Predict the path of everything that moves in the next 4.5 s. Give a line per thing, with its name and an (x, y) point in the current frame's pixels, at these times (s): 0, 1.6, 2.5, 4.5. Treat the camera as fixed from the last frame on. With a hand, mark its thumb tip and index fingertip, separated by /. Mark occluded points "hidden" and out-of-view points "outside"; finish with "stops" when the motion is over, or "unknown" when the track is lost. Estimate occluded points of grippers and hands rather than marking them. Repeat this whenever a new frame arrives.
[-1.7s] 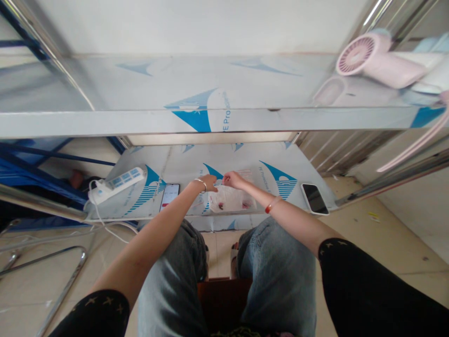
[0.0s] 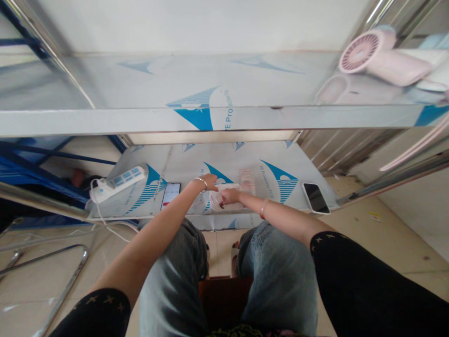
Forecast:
left hand: (217, 191)/(215, 185) (211, 193)/(216, 186) (211, 194)/(214, 186) (223, 182)/(214, 181)

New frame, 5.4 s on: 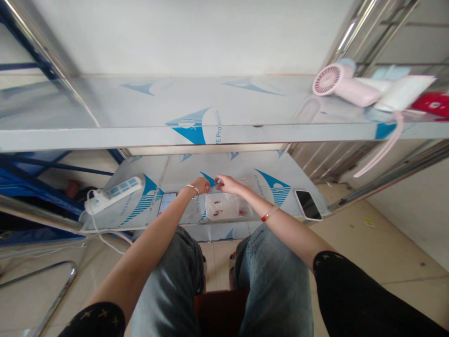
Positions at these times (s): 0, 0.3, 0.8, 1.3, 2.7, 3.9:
right hand: (219, 189)/(214, 184) (222, 191)/(216, 191) (220, 189)/(217, 190) (219, 190)/(216, 191) stops

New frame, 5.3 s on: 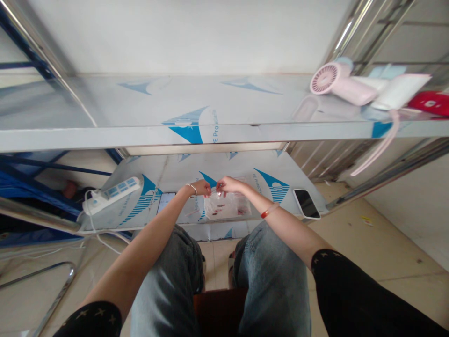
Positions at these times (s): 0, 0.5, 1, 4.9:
left hand: (207, 194)/(209, 197) (208, 191)/(211, 193) (212, 192)/(215, 195) (212, 180)/(211, 183)

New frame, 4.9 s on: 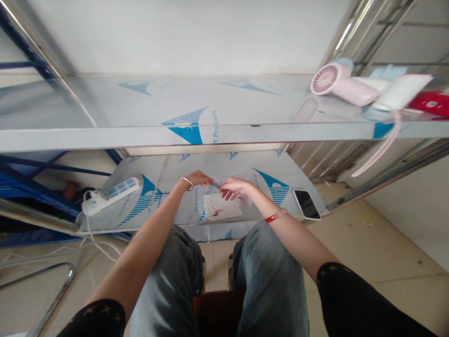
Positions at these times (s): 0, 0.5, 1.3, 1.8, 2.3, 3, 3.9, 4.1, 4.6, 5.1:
left hand: (212, 181)/(211, 184) (218, 188)/(216, 183) (216, 186)/(218, 185) (213, 187)/(218, 189) (213, 188)/(217, 188) (213, 187)/(217, 181) (215, 188)/(211, 193) (215, 186)/(211, 188) (214, 190)/(212, 195) (214, 197)/(213, 192)
right hand: (218, 189)/(221, 194) (214, 191)/(218, 192) (216, 185)/(214, 190) (219, 186)/(215, 192) (217, 188)/(214, 193) (215, 187)/(214, 193) (214, 188)/(215, 194) (215, 188)/(218, 194) (216, 191)/(217, 189) (214, 199)/(214, 195)

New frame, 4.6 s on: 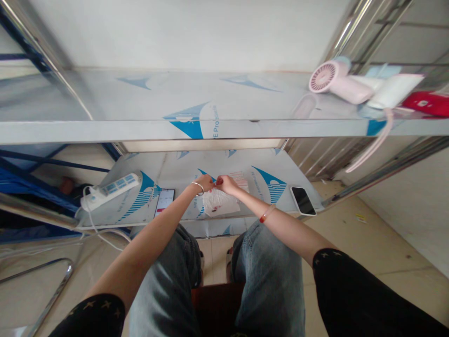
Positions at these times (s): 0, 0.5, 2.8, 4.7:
left hand: (213, 186)/(211, 191) (213, 193)/(212, 188) (209, 207)/(209, 197) (210, 204)/(208, 196)
right hand: (215, 187)/(216, 186) (213, 195)/(213, 191) (217, 197)/(217, 197) (212, 193)/(212, 194)

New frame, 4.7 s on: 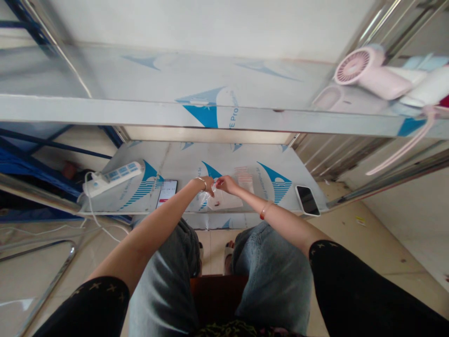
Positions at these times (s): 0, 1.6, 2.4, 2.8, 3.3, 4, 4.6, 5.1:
red press-on nail: (217, 203) (217, 203) (217, 203) (217, 203) (217, 203) (217, 203) (214, 203) (222, 175)
right hand: (216, 186)/(215, 187) (223, 195)/(220, 197) (221, 186)/(218, 186) (221, 205)/(219, 206) (221, 195)/(220, 197) (219, 187)/(218, 189) (216, 205)/(213, 204) (219, 181)/(218, 178)

